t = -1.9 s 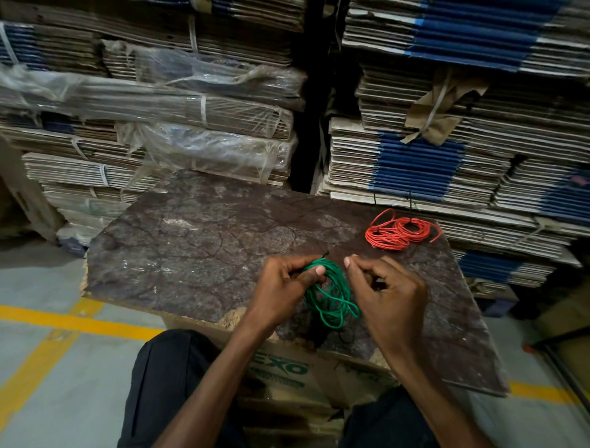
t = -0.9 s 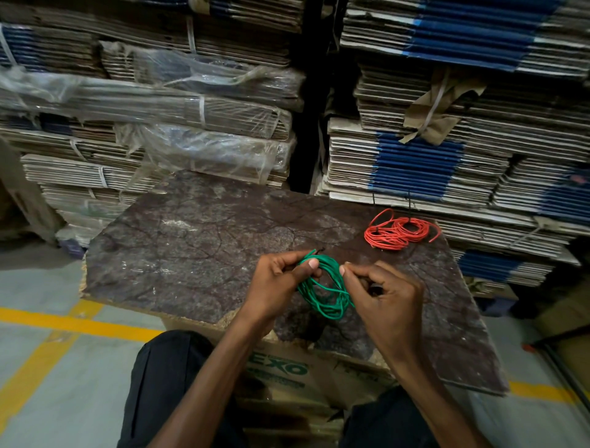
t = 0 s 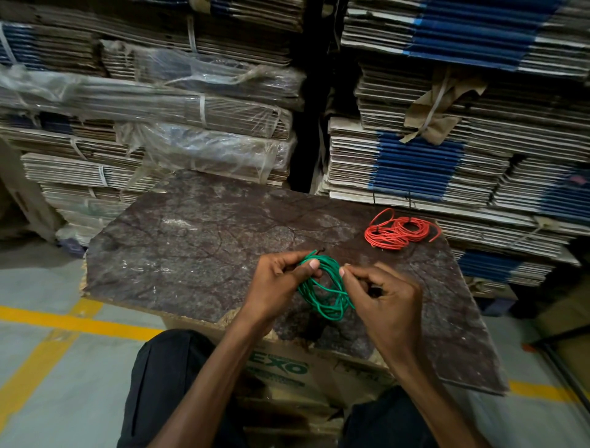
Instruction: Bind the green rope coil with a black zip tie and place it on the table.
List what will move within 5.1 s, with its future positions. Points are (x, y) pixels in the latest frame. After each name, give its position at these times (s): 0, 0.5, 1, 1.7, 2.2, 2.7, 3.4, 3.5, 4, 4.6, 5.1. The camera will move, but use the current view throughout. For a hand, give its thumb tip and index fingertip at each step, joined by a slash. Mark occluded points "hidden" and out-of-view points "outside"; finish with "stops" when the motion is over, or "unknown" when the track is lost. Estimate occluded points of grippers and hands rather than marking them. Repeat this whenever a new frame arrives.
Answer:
green rope coil: (324, 287) (324, 288) (324, 289) (327, 290) (325, 289) (324, 288) (325, 290) (326, 291) (338, 303) (336, 292) (332, 289)
black zip tie: (324, 252) (325, 252) (324, 253) (326, 254) (325, 253) (325, 253) (325, 254) (326, 255) (337, 263) (339, 259) (333, 255)
left hand: (314, 263)/(321, 263) (316, 264)/(324, 260) (314, 265)/(322, 259) (317, 266)/(325, 260) (316, 264)/(322, 255) (314, 264)/(321, 263) (316, 265)/(324, 261) (318, 267)/(327, 260) (332, 277)/(341, 259) (325, 267)/(333, 261) (321, 264)/(329, 260)
right hand: (348, 270)/(346, 271) (347, 270)/(345, 272) (345, 271)/(344, 272) (347, 270)/(344, 270) (346, 273)/(344, 273) (347, 272)/(344, 272) (347, 272)/(344, 272) (348, 271)/(346, 272) (348, 265)/(348, 260) (355, 258)/(352, 244) (344, 264)/(346, 255)

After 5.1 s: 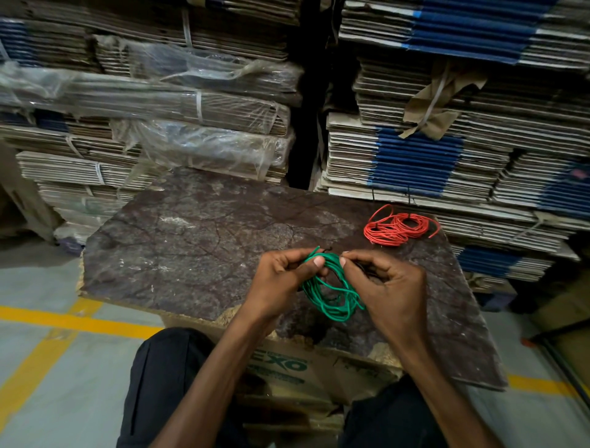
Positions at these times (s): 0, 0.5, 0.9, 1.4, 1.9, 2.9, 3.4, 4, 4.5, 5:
green rope coil: (331, 286) (331, 287) (329, 288) (330, 288) (332, 288) (337, 303) (344, 313) (326, 276) (335, 280) (337, 265)
black zip tie: (332, 252) (332, 253) (330, 253) (331, 253) (332, 252) (340, 263) (361, 254) (356, 222) (356, 203) (365, 210)
left hand: (319, 261)/(328, 257) (319, 261)/(328, 258) (318, 262)/(327, 258) (319, 262)/(327, 259) (321, 262)/(330, 258) (334, 273)/(342, 269) (345, 281)/(348, 287) (325, 250)/(323, 257) (330, 255)/(326, 269) (325, 240)/(316, 252)
right hand: (343, 261)/(344, 252) (344, 264)/(343, 256) (344, 266)/(342, 258) (345, 266)/(343, 259) (345, 265)/(344, 257) (338, 257)/(337, 257) (367, 215)/(365, 219) (386, 172)/(383, 176) (334, 222)/(340, 225) (344, 221)/(350, 227)

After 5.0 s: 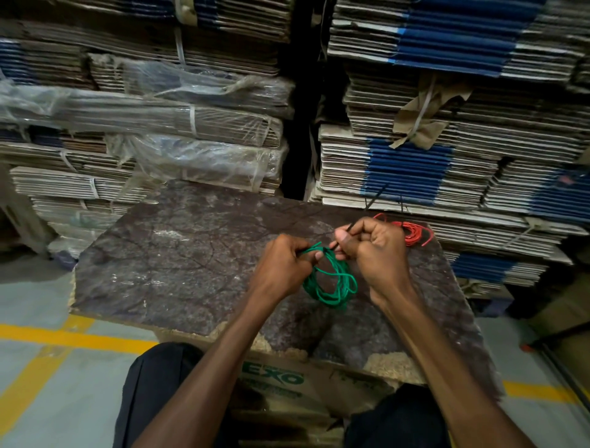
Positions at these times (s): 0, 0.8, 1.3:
green rope coil: (330, 276) (392, 272) (391, 272)
black zip tie: (356, 221) (375, 239) (375, 248)
left hand: (318, 251)/(309, 263) (376, 261)/(373, 271) (383, 288)/(364, 259)
right hand: (335, 232)/(342, 239) (406, 273)/(405, 258) (400, 273)/(399, 263)

